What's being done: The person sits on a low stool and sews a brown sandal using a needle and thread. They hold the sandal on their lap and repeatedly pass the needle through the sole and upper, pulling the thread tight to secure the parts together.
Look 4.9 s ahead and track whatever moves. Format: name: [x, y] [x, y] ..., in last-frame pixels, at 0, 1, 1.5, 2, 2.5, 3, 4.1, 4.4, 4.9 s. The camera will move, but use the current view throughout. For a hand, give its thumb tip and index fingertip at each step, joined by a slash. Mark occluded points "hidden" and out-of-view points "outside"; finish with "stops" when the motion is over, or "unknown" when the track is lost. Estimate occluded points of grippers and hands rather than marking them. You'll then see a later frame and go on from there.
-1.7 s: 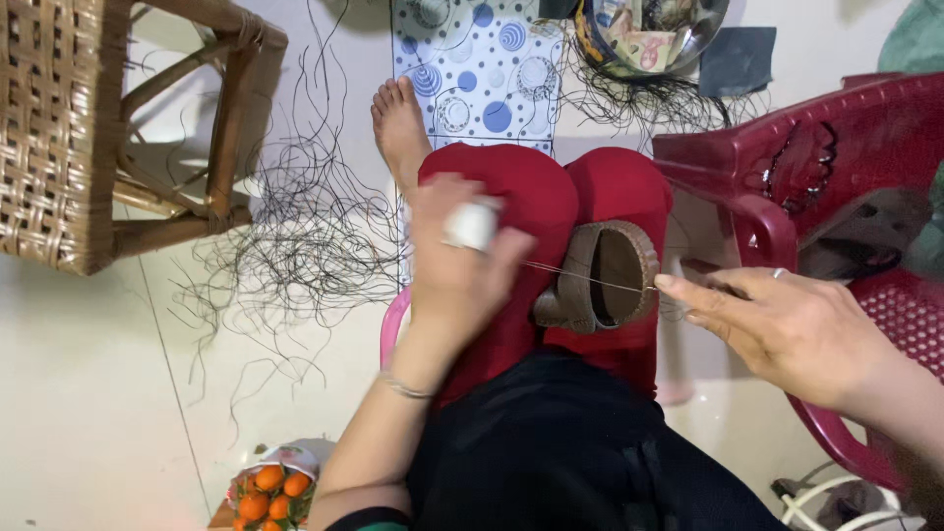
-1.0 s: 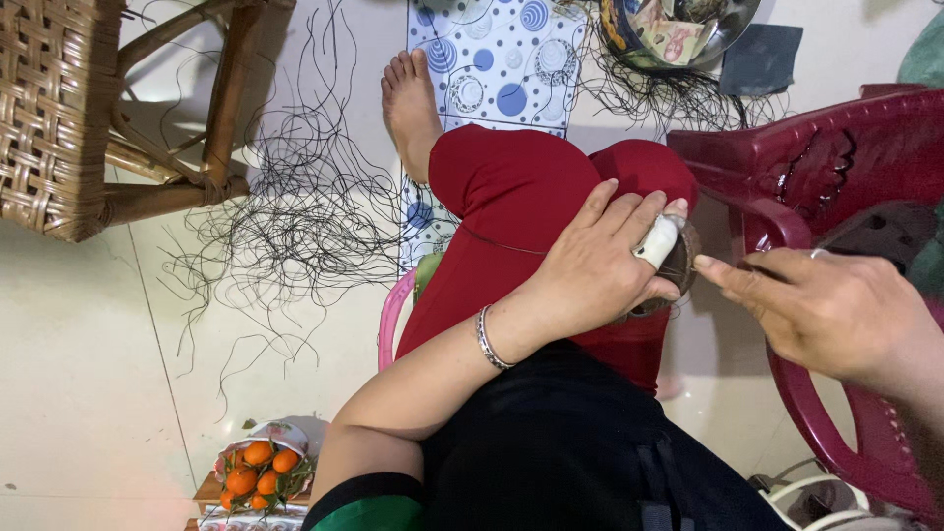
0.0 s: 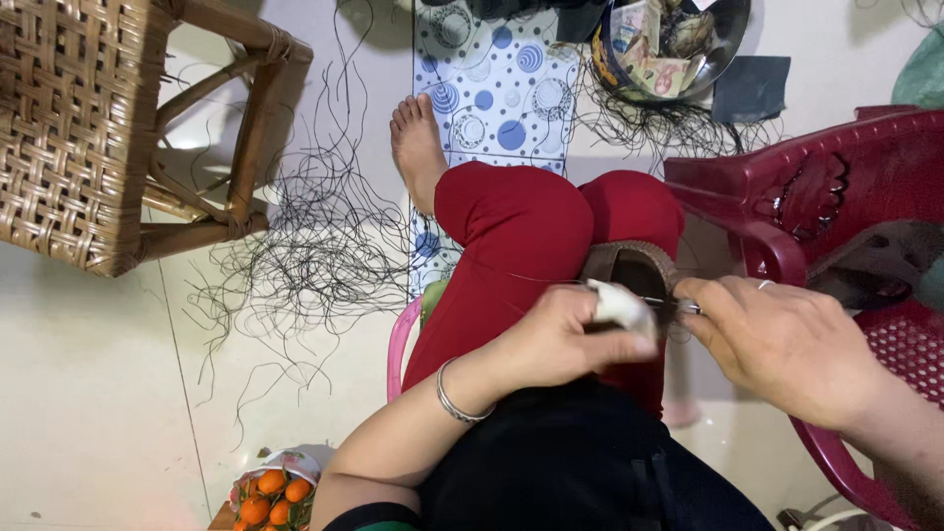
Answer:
brown sandal: [631, 274] [631, 274] [631, 274] [631, 274] [631, 274] [631, 274] [653, 278] [647, 285] [651, 290]
sewing awl needle: [679, 305] [801, 328] [754, 354] [730, 340] [709, 327] [802, 300] [754, 304] [737, 291] [739, 292]
sewing thread: [531, 277] [632, 307] [645, 321] [619, 328] [561, 276] [692, 309] [498, 272] stops
left hand: [650, 356]/[645, 345] [614, 284]/[626, 229] [614, 308]/[607, 255] [571, 367]/[564, 371] [425, 177]/[466, 185] [582, 307]/[594, 283] [677, 322]/[653, 239] [677, 327]/[654, 236] [674, 332]/[655, 242]
right hand: [696, 324]/[688, 287] [768, 343]/[744, 304] [699, 359]/[675, 346] outside/[929, 220] [721, 292]/[712, 326] [761, 313]/[769, 242] [764, 319]/[696, 288] [738, 296]/[697, 291] [746, 303]/[694, 293]

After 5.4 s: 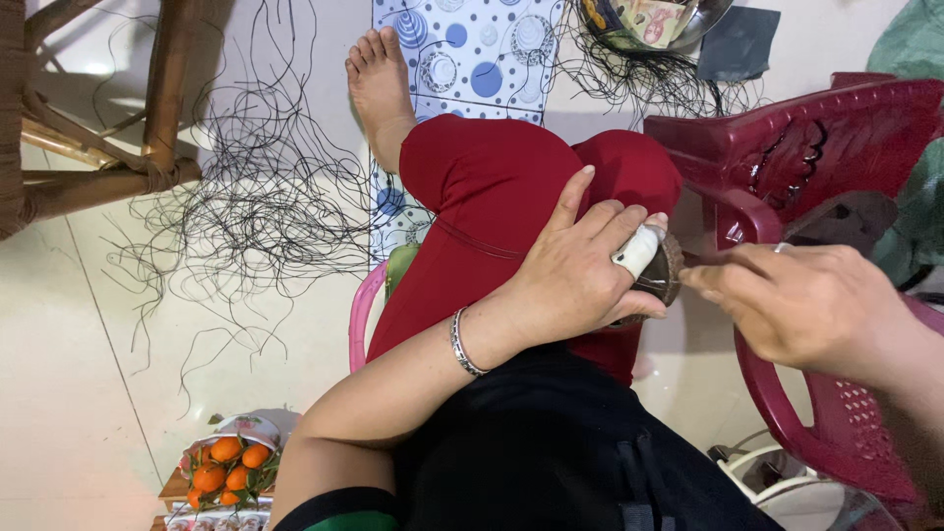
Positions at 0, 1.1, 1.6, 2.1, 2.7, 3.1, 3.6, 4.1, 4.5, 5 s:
brown sandal: [658, 274] [650, 286] [650, 283] [650, 283] [650, 283] [650, 283] [617, 277] [673, 381] [632, 382] [615, 393]
sewing awl needle: [702, 263] [814, 299] [772, 345] [768, 329] [763, 311] [754, 290] [785, 342] [813, 390] [750, 365] [734, 367]
sewing thread: [479, 243] [498, 258] [674, 305] [596, 290] [608, 273] [712, 299] [533, 269] [616, 387] [480, 428] [469, 433]
left hand: [668, 316]/[659, 216] [630, 284]/[642, 242] [616, 267]/[622, 241] [578, 314]/[564, 305] [392, 140]/[459, 161] [573, 232]/[584, 190] [303, 237]/[335, 259] [534, 440]/[541, 432] [530, 475]/[537, 461] [519, 478]/[525, 462]
right hand: [716, 290]/[697, 275] [831, 335]/[778, 289] [738, 347]/[740, 374] [878, 180]/[888, 194] [727, 309]/[692, 323] [754, 251]/[725, 289] [620, 321]/[679, 235] [775, 381]/[799, 292] [741, 361]/[738, 272] [722, 347]/[702, 310]

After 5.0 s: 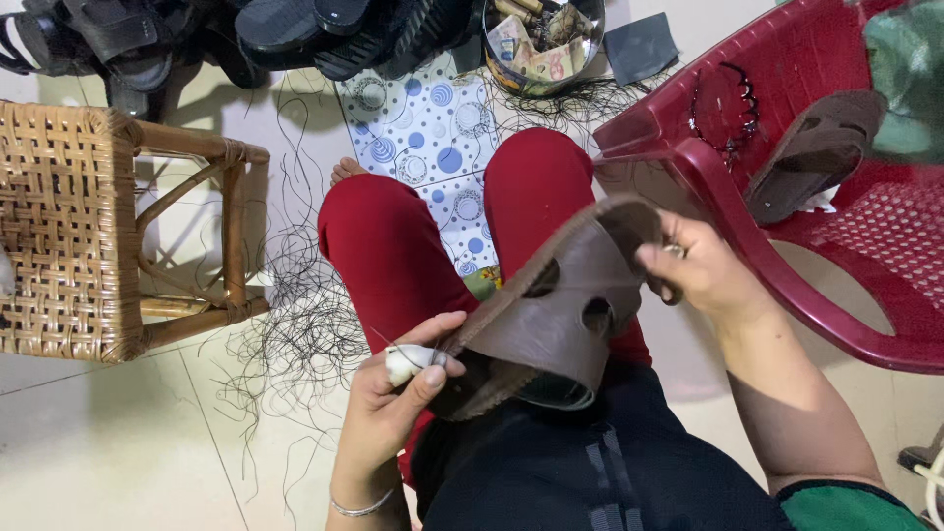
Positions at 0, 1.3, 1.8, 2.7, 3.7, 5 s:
brown sandal: [553, 313] [537, 243] [556, 250] [555, 250] [535, 227] [536, 226]
sewing awl needle: [671, 263] [631, 240] [645, 240] [621, 226] [572, 246] [648, 253]
sewing thread: [391, 342] [539, 265] [536, 278] [538, 273] [551, 254] [437, 313]
left hand: [440, 370]/[460, 371] [525, 246]/[528, 209] [565, 241]/[544, 223] [569, 228]/[555, 213] [535, 256]/[540, 242] [560, 262]/[544, 212]
right hand: [643, 246]/[623, 229] [651, 266]/[591, 249] [644, 263]/[602, 245] [618, 241]/[604, 238] [592, 259]/[587, 242] [638, 259]/[625, 253]

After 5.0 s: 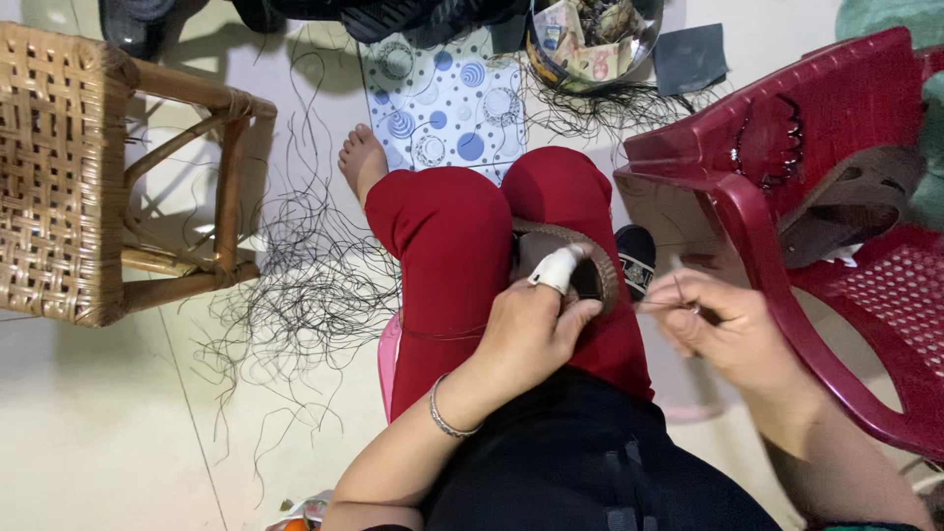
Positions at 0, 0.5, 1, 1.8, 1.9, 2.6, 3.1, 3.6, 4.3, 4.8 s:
brown sandal: [575, 265] [562, 269] [562, 269] [562, 269] [562, 269] [562, 269] [594, 268] [601, 263] [542, 258] [542, 258]
sewing awl needle: [686, 308] [695, 322] [637, 329] [659, 323] [660, 282] [671, 290] [693, 280] [694, 263] [630, 281] [631, 291]
sewing thread: [450, 335] [594, 303] [435, 346] [490, 278] [497, 283] [496, 293] [448, 284] [456, 287] [454, 292] [428, 296]
left hand: [591, 303]/[582, 246] [561, 278]/[559, 263] [566, 328]/[577, 303] [312, 221]/[350, 225] [337, 221]/[381, 224] [286, 267]/[272, 262] [620, 310]/[595, 225] [632, 306]/[606, 221] [600, 341]/[592, 329] [557, 339]/[579, 314]
right hand: [675, 314]/[659, 302] [657, 313]/[653, 334] [619, 299]/[634, 290] [659, 283]/[642, 314] [655, 251]/[657, 299] [685, 323]/[633, 280] [693, 307]/[640, 279] [705, 277]/[646, 266] [640, 292]/[630, 269] [640, 297]/[631, 275]

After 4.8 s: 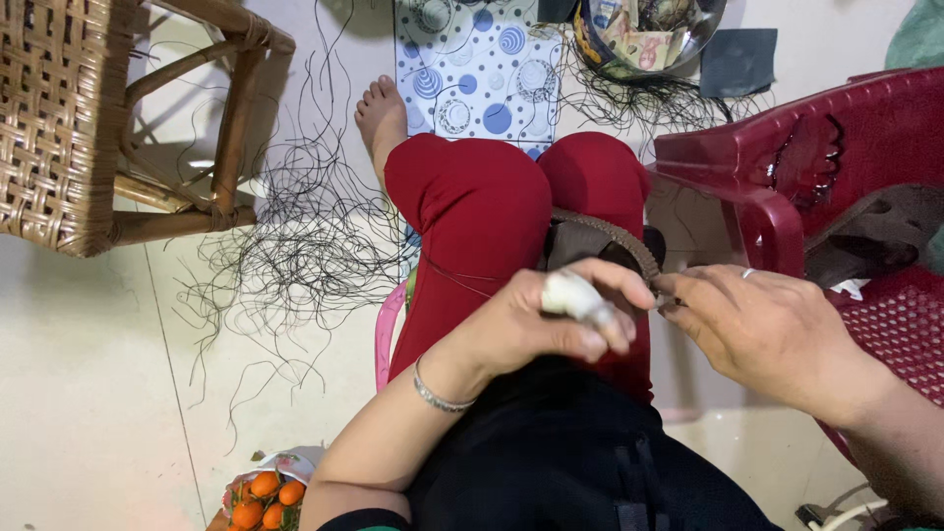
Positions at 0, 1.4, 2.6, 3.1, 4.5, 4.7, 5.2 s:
brown sandal: [602, 251] [602, 251] [609, 262] [608, 273] [643, 276] [615, 257] [609, 258]
sewing awl needle: [668, 301] [711, 347] [687, 314] [768, 293] [651, 285] [657, 285] [661, 288]
sewing thread: [465, 280] [605, 322] [643, 291] [603, 305] [471, 267] [464, 269] [479, 278]
left hand: [603, 346]/[627, 322] [581, 281]/[582, 312] [619, 291]/[572, 312] [529, 305]/[527, 302] [650, 309]/[638, 237] [605, 288]/[587, 303] [625, 333]/[603, 344]
right hand: [676, 308]/[672, 284] [662, 346]/[637, 324] [711, 261]/[692, 305] [727, 310]/[713, 272] [671, 294]/[674, 277] [674, 302]/[678, 274] [675, 306]/[672, 272]

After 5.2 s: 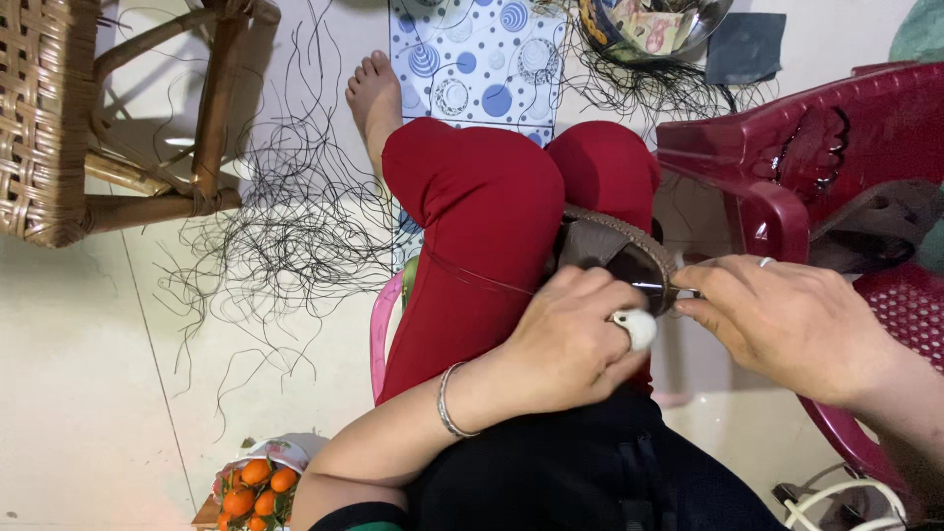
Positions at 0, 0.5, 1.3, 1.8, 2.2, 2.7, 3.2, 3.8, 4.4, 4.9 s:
brown sandal: [619, 258] [623, 267] [630, 275] [612, 272] [612, 272] [612, 272] [623, 268] [603, 274] [607, 248] [626, 249]
sewing awl needle: [673, 291] [685, 290] [783, 330] [750, 349] outside [713, 310] [724, 280] [694, 316] [669, 347] [724, 331]
sewing thread: [487, 280] [484, 286] [685, 298] [634, 323] [516, 256] [652, 333] [659, 290] [501, 266] [599, 332] [628, 329]
left hand: [640, 342]/[617, 352] [626, 308]/[639, 260] [615, 272]/[613, 227] [593, 291]/[578, 238] [345, 208]/[322, 196] [665, 413]/[629, 381] [631, 287]/[581, 299] [307, 223]/[306, 231] [564, 344]/[542, 339] [627, 346]/[612, 271]
right hand: [687, 310]/[686, 275] [704, 315]/[683, 287] [791, 300]/[771, 300] [702, 352]/[675, 333] [819, 223]/[823, 260] [677, 315]/[665, 271] [731, 234]/[713, 277] [634, 303]/[640, 233] [611, 336]/[661, 280] [708, 358]/[676, 320]

